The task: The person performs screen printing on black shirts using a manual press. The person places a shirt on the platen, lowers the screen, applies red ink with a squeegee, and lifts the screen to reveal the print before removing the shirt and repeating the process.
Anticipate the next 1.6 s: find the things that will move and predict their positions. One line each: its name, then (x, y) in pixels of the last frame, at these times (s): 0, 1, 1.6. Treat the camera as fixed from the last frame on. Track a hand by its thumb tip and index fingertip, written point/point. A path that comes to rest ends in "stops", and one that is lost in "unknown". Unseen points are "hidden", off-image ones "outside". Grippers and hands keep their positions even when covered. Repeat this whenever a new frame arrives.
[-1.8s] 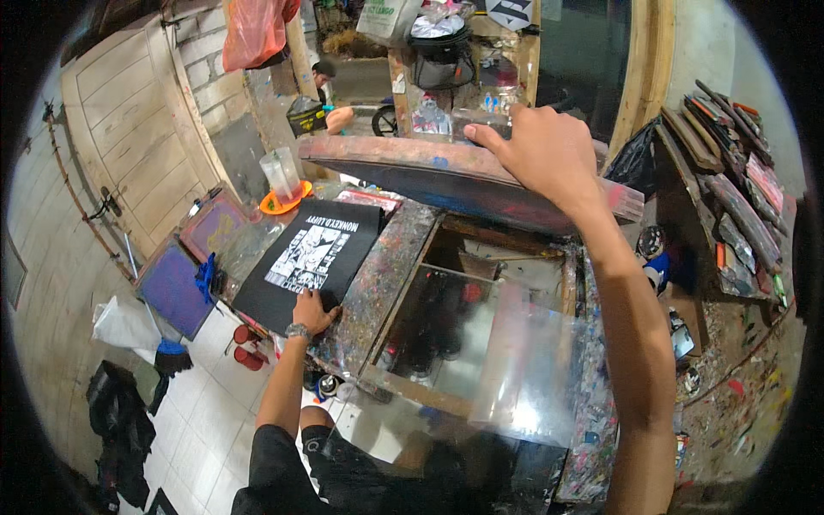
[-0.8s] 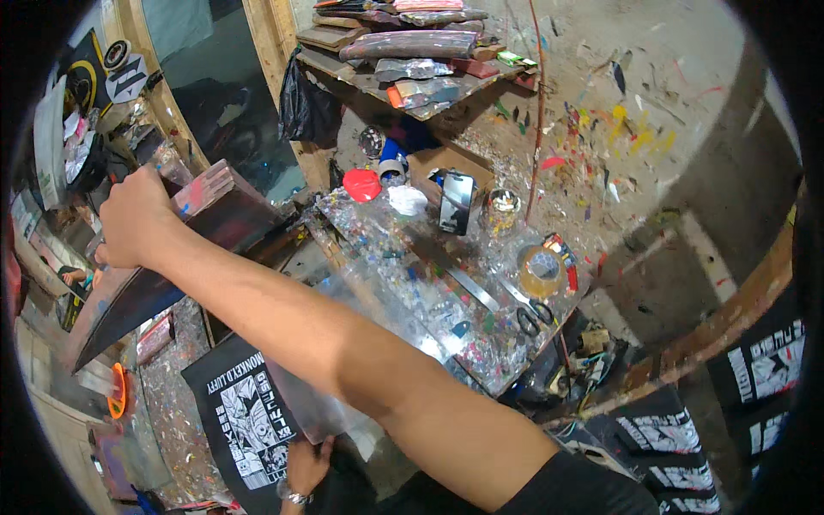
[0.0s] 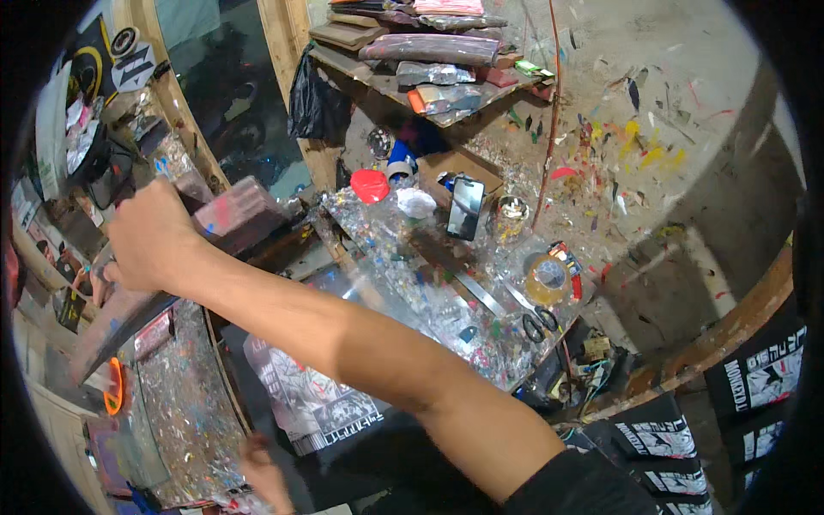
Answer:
wooden screen printing frame: (187, 270) (291, 351) (282, 352)
squeegee: (174, 187) (355, 441) (332, 420)
left hand: (269, 439)/(262, 430) (269, 441)/(279, 437) (266, 440)/(265, 430)
right hand: (117, 266)/(137, 230) (467, 253)/(478, 224) (316, 448)/(318, 414)

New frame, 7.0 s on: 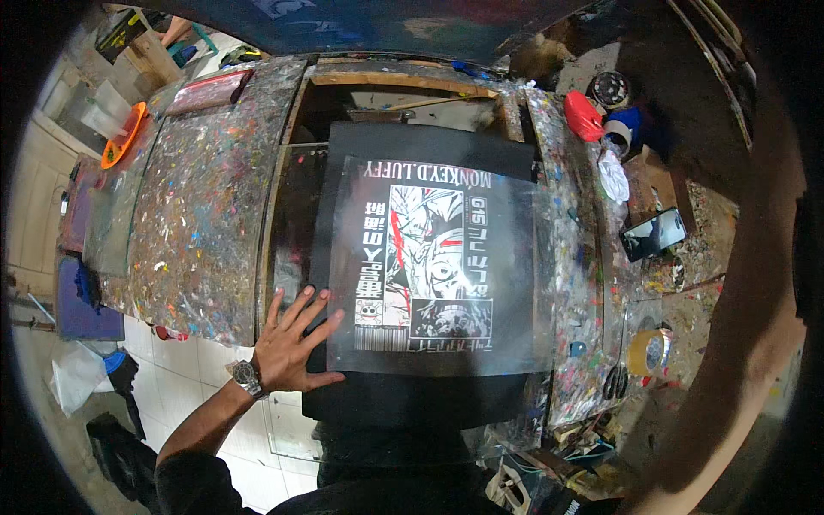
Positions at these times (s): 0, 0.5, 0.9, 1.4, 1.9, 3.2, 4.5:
wooden screen printing frame: hidden hidden hidden (341, 222) (347, 206) (322, 220) (322, 220)
squeegee: hidden hidden hidden (377, 353) (393, 343) (375, 299) (411, 300)
clear plastic alignment sheet: (431, 264) (431, 264) (494, 281) (572, 304) stops
black printed fabric piece: (422, 273) (417, 274) (377, 430) stops
left hand: (337, 379)/(339, 314) (333, 373)/(335, 309) (453, 367)/(461, 317) (280, 366)/(268, 352) (329, 369)/(306, 351) (207, 496)/(195, 435) (257, 340)/(253, 306)

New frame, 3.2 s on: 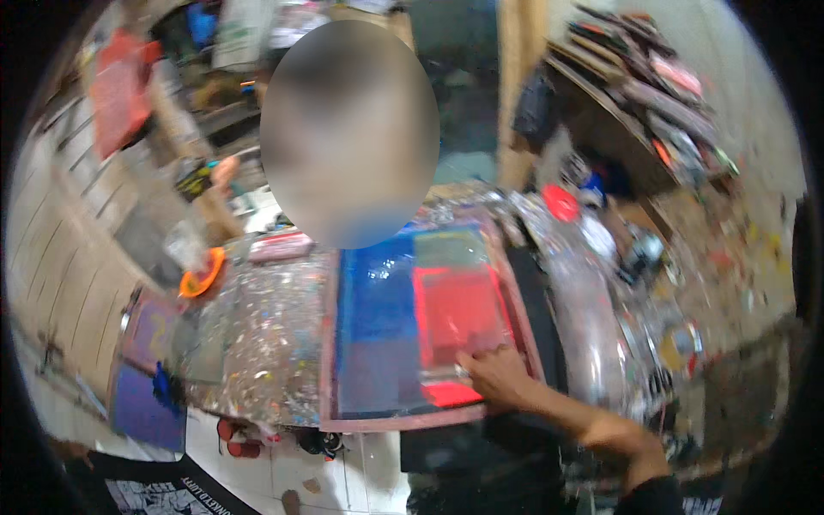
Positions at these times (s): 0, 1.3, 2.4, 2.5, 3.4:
wooden screen printing frame: (418, 322) (418, 322) (438, 301) (451, 286) (404, 150)
squeegee: (463, 371) (490, 365) (481, 372) (486, 314) (430, 57)
black printed fabric piece: (470, 444) (470, 444) (470, 444) (470, 444) (479, 337)
left hand: (357, 474)/(355, 430) (369, 418)/(365, 395) (389, 415)/(362, 396) (379, 377)/(349, 363) (374, 267)/(363, 261)
right hand: (468, 382)/(475, 367) (489, 362)/(501, 350) (467, 380)/(495, 355) (467, 336)/(502, 302) (420, 76)/(466, 64)

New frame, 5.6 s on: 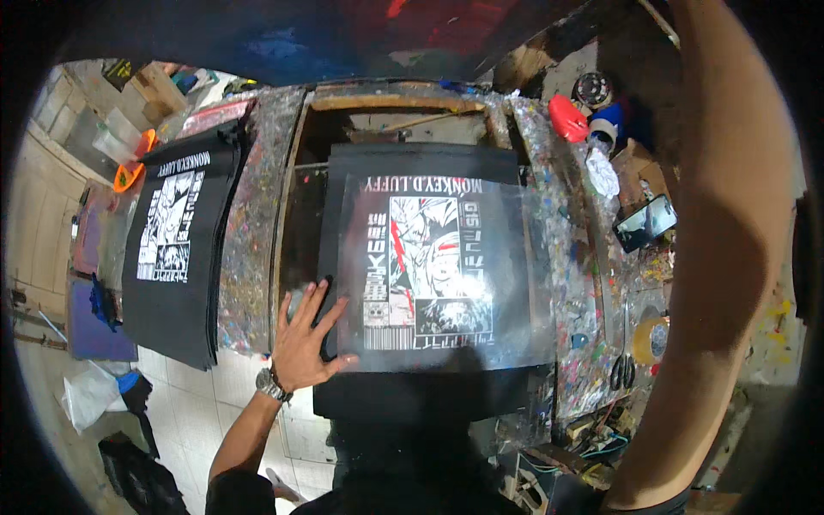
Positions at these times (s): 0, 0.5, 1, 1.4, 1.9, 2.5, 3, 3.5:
wooden screen printing frame: hidden hidden hidden (351, 229) (362, 224) (370, 227) (313, 48) outside
squeegee: hidden hidden hidden (377, 315) (404, 165) (404, 346) outside hidden
clear plastic alignment sheet: (438, 277) (438, 277) (492, 267) (600, 349) stops
black printed fabric piece: (425, 277) (423, 276) (402, 423) (402, 423) (402, 423) (402, 423) (402, 423) (420, 258)
left hand: (355, 361)/(340, 302) (357, 366)/(343, 305) (472, 354)/(470, 303) (298, 357)/(288, 335) (352, 371)/(325, 361) (350, 371)/(320, 354) (294, 187)/(273, 161) (326, 137)/(326, 132)

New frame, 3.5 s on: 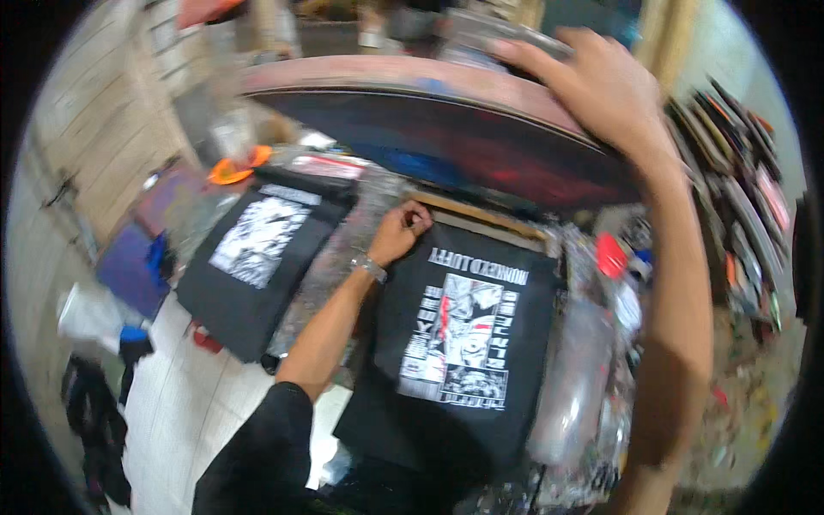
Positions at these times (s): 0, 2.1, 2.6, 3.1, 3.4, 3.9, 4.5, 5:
wooden screen printing frame: (444, 129) hidden hidden (472, 155) (439, 218) (417, 316) (413, 315) (408, 292)
squeegee: (509, 39) hidden hidden hidden hidden (416, 396) (434, 381) (466, 360)
clear plastic alignment sheet: (570, 384) (570, 384) (570, 384) (487, 354) (565, 385) stops
black printed fabric piece: (461, 341) (260, 264) (260, 264) hidden hidden hidden hidden hidden
black printed fabric piece: (257, 251) (463, 358) (464, 359) (408, 449) stops
left hand: (416, 226)/(417, 222) (381, 406)/(391, 365) (382, 414)/(393, 366) (420, 425)/(417, 367) (377, 296)/(366, 245) (367, 417)/(352, 396) (365, 424)/(348, 406) (393, 376)/(367, 361)

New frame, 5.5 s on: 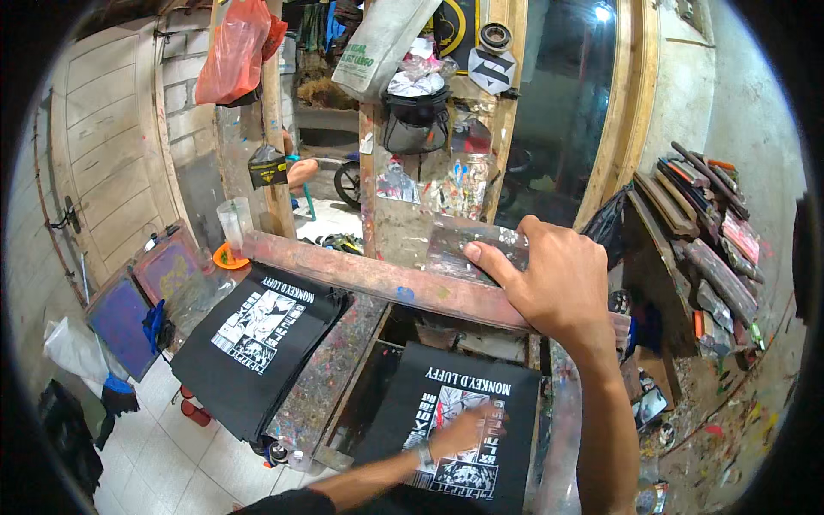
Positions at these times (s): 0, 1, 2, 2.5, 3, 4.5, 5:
wooden screen printing frame: (431, 290) (435, 254) (438, 240) (431, 237) (438, 237) (455, 253) hidden
squeegee: (487, 251) (492, 197) (491, 173) (492, 171) (499, 171) hidden hidden
clear plastic alignment sheet: (561, 444) (561, 444) (486, 444) (459, 440) stops
black printed fabric piece: (457, 435) (274, 348) (247, 356) (247, 356) (247, 356) hidden hidden
black printed fabric piece: (255, 337) (255, 337) (255, 337) (440, 440) (444, 443) stops
left hand: (484, 428)/(489, 413) (168, 335)/(162, 329) (312, 481)/(304, 447) (316, 480)/(317, 454) (353, 511)/(367, 496) (380, 469)/(384, 430) (380, 471)/(384, 431)
right hand: (473, 251)/(530, 253) (475, 194)/(528, 204) (481, 170)/(536, 189) (483, 171)/(535, 189) (489, 171)/(540, 189) (469, 146)/(502, 138) unknown

